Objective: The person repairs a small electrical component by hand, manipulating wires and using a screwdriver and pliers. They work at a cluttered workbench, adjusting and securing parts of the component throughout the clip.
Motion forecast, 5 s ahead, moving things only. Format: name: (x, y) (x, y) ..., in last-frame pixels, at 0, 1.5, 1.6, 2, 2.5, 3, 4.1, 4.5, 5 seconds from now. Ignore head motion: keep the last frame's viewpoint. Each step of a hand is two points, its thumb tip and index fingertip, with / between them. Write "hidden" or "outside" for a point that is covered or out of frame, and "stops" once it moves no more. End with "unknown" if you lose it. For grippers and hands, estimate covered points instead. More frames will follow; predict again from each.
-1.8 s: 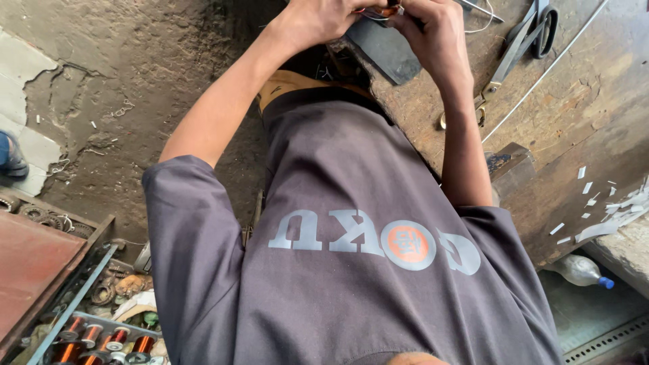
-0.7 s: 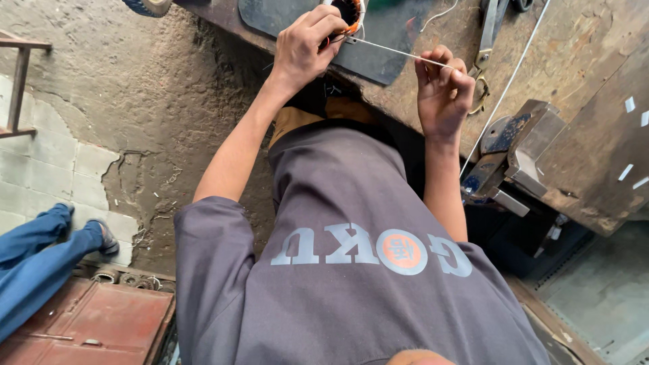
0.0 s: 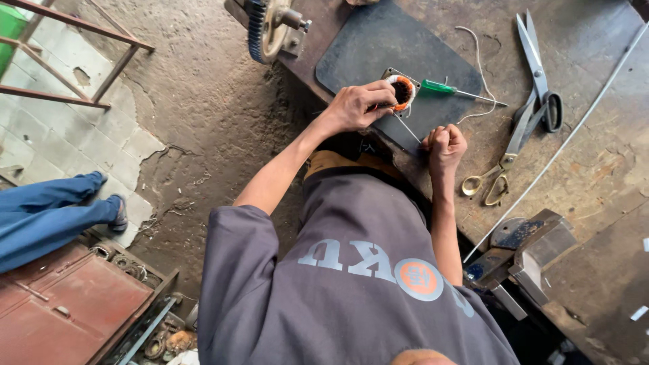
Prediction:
small motor stator with copper windings: (399, 92) (430, 90) (429, 83) (441, 78) (442, 80) (440, 79) (442, 85) stops
white lacing string with copper wire needle: (409, 129) hidden (516, 87) (499, 89) (491, 112) (496, 100) (489, 117) (485, 120) (482, 123)
left hand: (390, 110)/(391, 101) (411, 97)/(418, 92) (415, 95)/(421, 88) (430, 101)/(432, 76) (428, 101)/(442, 85) (426, 100)/(437, 91) (432, 105)/(440, 97) stops

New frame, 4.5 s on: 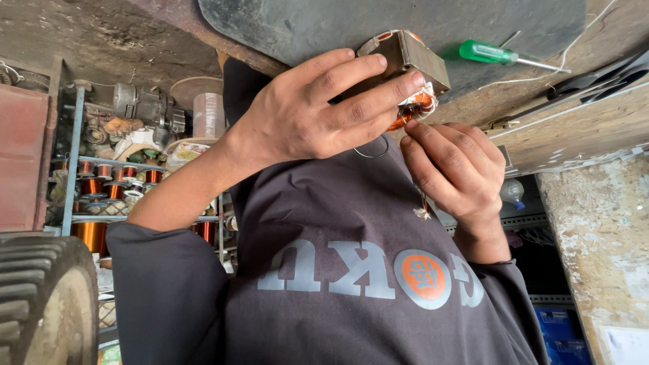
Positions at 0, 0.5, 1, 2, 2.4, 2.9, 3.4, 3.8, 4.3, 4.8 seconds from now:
small motor stator with copper windings: (407, 75) (409, 74) (407, 68) (403, 72) (404, 71) (400, 86) (395, 89) (379, 117) (380, 137) (383, 132)
white lacing string with copper wire needle: (423, 209) (417, 209) (430, 202) (417, 199) (423, 199) (440, 196) (438, 185) (429, 213) (419, 236) (419, 237)
left hand: (373, 108)/(382, 104) (371, 110)/(383, 104) (367, 102)/(382, 95) (368, 107)/(378, 100) (364, 104)/(376, 97) (352, 113)/(366, 108) (343, 117)/(358, 115) (346, 136)/(353, 145) (352, 163)/(353, 173) (355, 158)/(358, 169)
right hand: (409, 140)/(407, 140) (407, 137)/(407, 141) (412, 125)/(409, 121) (402, 130)/(407, 136) (406, 127)/(400, 121) (406, 134)/(399, 126) (398, 116)/(398, 117) (386, 147)/(386, 147) (383, 171)/(384, 169) (387, 169)/(385, 161)

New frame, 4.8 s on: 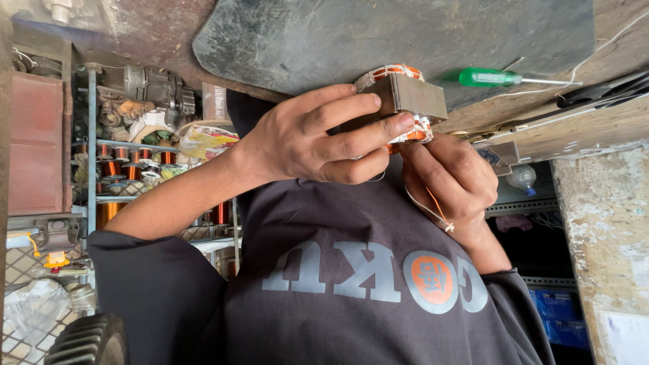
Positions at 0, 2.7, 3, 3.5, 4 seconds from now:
small motor stator with copper windings: (405, 104) outside outside outside outside
white lacing string with copper wire needle: (445, 223) outside outside outside outside
left hand: (374, 135)/(376, 147) outside outside outside outside
right hand: (412, 147)/(408, 138) outside outside outside (485, 22)/outside

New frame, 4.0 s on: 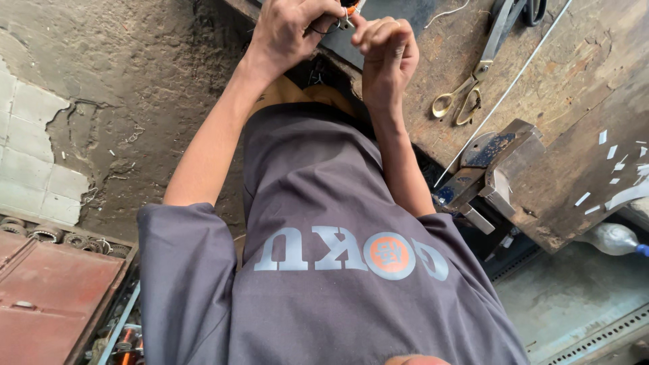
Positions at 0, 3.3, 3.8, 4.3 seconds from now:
small motor stator with copper windings: (347, 7) hidden outside outside
white lacing string with copper wire needle: (347, 20) hidden (367, 0) (366, 9)
left hand: (334, 18)/(338, 12) outside/(327, 2) outside outside

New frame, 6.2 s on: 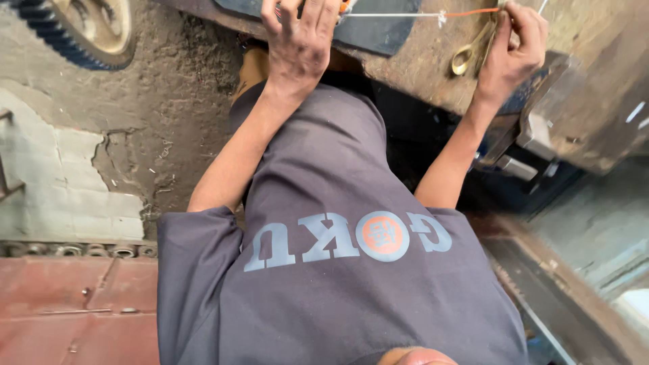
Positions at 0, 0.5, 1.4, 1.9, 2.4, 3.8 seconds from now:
small motor stator with copper windings: (342, 7) (321, 25) (337, 20) (317, 37) (325, 37) (369, 18)
white lacing string with copper wire needle: (434, 15) (423, 26) (425, 1) (410, 14) (427, 15) (431, 54)
left hand: (324, 22)/outside (320, 53)/(321, 33) (333, 46)/(341, 28) (314, 61)/(318, 38) (320, 66)/(324, 44) (354, 46)/(362, 35)
right hand: (505, 16)/(508, 10) (496, 5)/outside outside outside outside (388, 31)/(383, 15)

